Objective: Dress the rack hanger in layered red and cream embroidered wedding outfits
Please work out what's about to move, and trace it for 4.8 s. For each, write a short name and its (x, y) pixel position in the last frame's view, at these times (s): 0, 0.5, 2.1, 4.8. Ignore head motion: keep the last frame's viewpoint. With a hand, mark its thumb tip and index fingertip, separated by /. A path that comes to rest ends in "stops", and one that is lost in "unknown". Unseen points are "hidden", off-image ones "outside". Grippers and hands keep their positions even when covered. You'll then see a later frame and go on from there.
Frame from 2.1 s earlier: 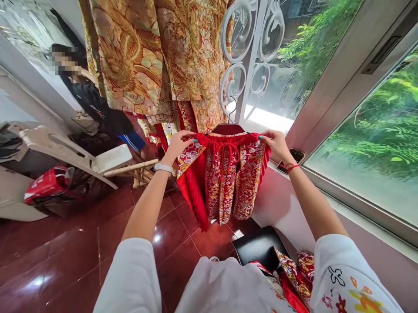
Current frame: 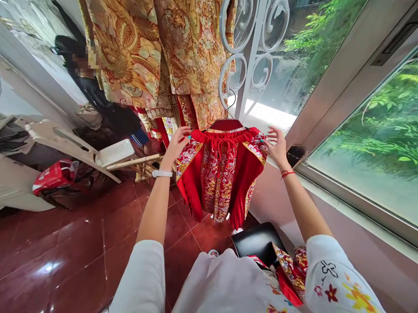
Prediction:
left hand: (190, 140)/(192, 135) (190, 145)/(190, 137) (197, 133)/(191, 135) (224, 253)/(232, 248)
right hand: (262, 142)/(263, 136) (265, 135)/(262, 134) (254, 132)/(257, 137) unknown

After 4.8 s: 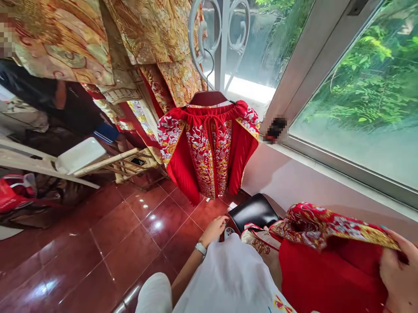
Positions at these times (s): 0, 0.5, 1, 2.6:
red and gold embroidered jacket: hidden (273, 222) (223, 218) (134, 162)
left hand: (224, 227)/(230, 220) (240, 222)/(233, 201) (208, 216)/(206, 210) (120, 99)/(124, 110)

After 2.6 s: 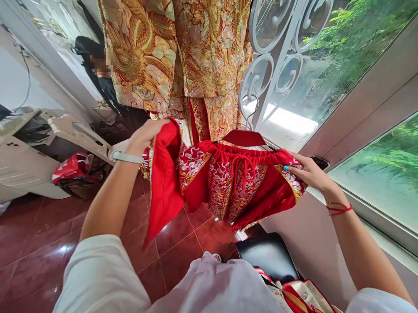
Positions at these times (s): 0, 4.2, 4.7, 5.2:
red embroidered pleated skirt: (240, 183) hidden hidden (238, 222)
red and gold embroidered jacket: (165, 174) (223, 193) (226, 190) (231, 185)
left hand: (170, 121)/(170, 130) (220, 152)/(210, 156) (224, 151)/(212, 154) (217, 157)/(223, 148)

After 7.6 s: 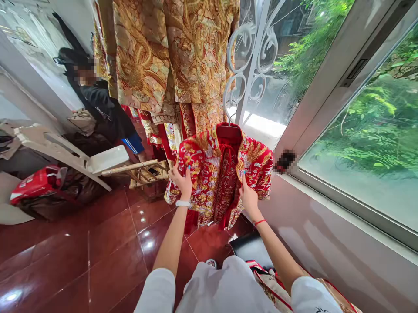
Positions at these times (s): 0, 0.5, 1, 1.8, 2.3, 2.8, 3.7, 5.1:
red and gold embroidered jacket: (217, 176) (224, 174) (224, 171) (222, 172) (226, 165) (227, 170) (228, 176) (226, 177)
left hand: (187, 168)/(179, 165) (212, 168)/(204, 159) (222, 179)/(216, 170) (209, 208)/(203, 209) (219, 217)/(216, 215) (224, 234)/(219, 226) (227, 241)/(222, 230) (223, 239)/(220, 237)
right hand: (244, 189)/(244, 175) (239, 177)/(247, 165) (232, 182)/(235, 167) (240, 204)/(240, 205) (229, 217)/(230, 217) (230, 240)/(230, 236) (228, 243)/(230, 232) (226, 238)/(230, 239)

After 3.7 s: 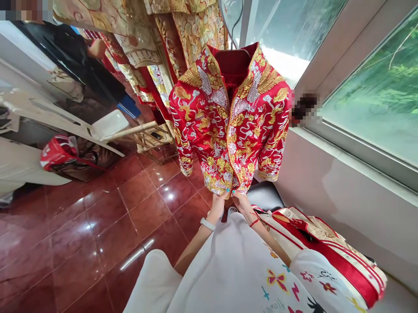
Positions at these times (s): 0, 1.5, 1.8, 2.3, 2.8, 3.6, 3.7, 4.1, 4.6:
left hand: (229, 191)/(224, 182) (226, 190)/(223, 189) (225, 190)/(222, 189) (223, 190)/(220, 190) (218, 188)/(212, 185) (228, 163)/(226, 164) (230, 157)/(227, 160) (227, 153)/(227, 159) (171, 94)/(176, 105)
right hand: (231, 193)/(233, 184) (229, 189)/(232, 189) (228, 190)/(230, 192) (226, 189)/(232, 193) (224, 179)/(232, 181) (224, 135)/(230, 143) (224, 131)/(231, 139) (237, 83)/(236, 94) (276, 97)/(278, 97)

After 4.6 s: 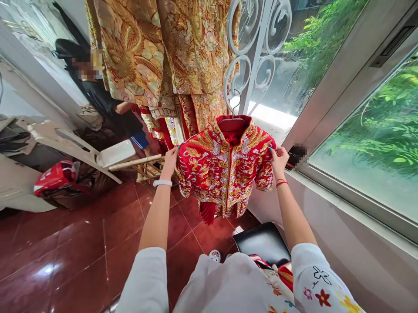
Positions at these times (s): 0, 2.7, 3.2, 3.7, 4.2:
left hand: (182, 142)/(184, 149) (192, 201)/(187, 199) (180, 147)/(180, 152) (181, 139)/(184, 136) (187, 160)/(183, 151)
right hand: (271, 147)/(273, 147) (262, 193)/(269, 194) (278, 134)/(275, 137) (268, 140)/(269, 141) (265, 154)/(267, 147)

